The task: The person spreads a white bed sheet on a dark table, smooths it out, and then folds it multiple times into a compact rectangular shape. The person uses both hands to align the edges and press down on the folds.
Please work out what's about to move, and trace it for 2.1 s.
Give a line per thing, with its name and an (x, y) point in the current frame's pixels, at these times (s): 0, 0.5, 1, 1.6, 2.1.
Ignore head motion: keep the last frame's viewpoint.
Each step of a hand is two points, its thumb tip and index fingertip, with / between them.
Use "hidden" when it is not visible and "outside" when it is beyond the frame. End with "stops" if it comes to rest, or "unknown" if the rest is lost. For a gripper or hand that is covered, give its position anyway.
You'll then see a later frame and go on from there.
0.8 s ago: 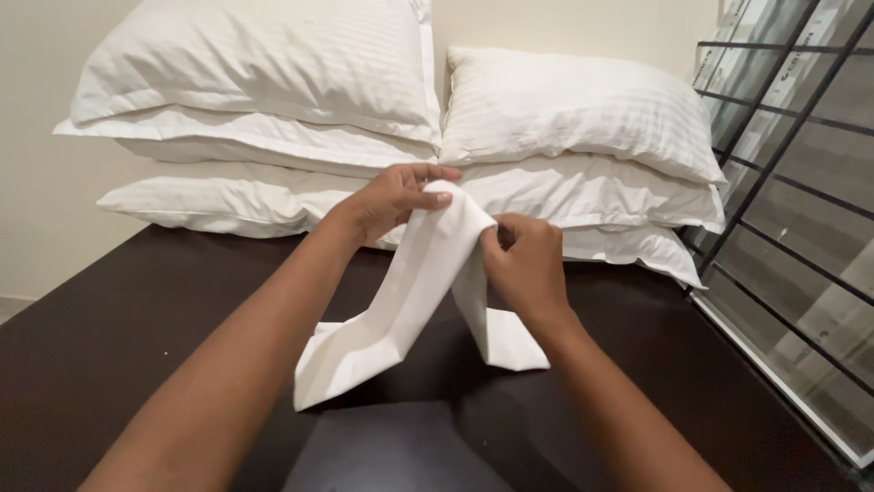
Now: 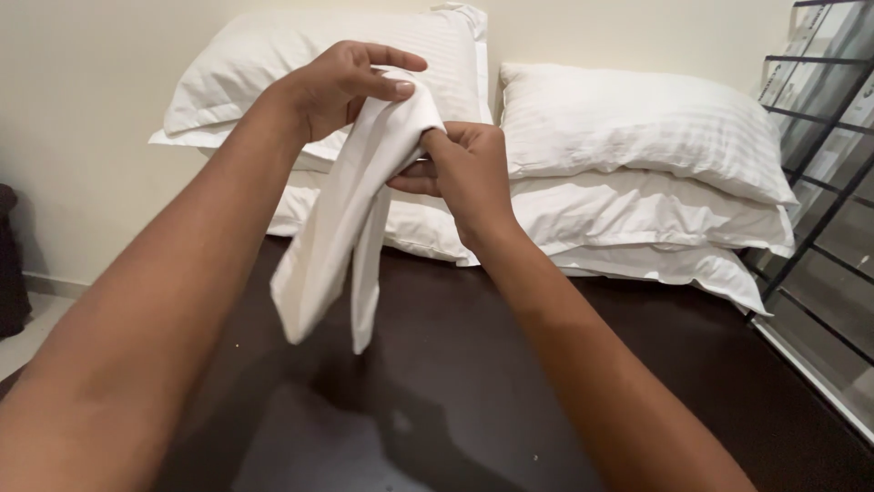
folded white sheet: (350, 208) (468, 292) (532, 358) (485, 350) (528, 361)
left hand: (411, 94)/(424, 67) (546, 223)/(552, 212) (620, 323)/(617, 319) (615, 337)/(614, 333) (601, 326)/(591, 314)
right hand: (425, 133)/(403, 148) (560, 252)/(539, 254) (653, 377)/(633, 371) (628, 375)/(631, 392) (630, 380)/(638, 399)

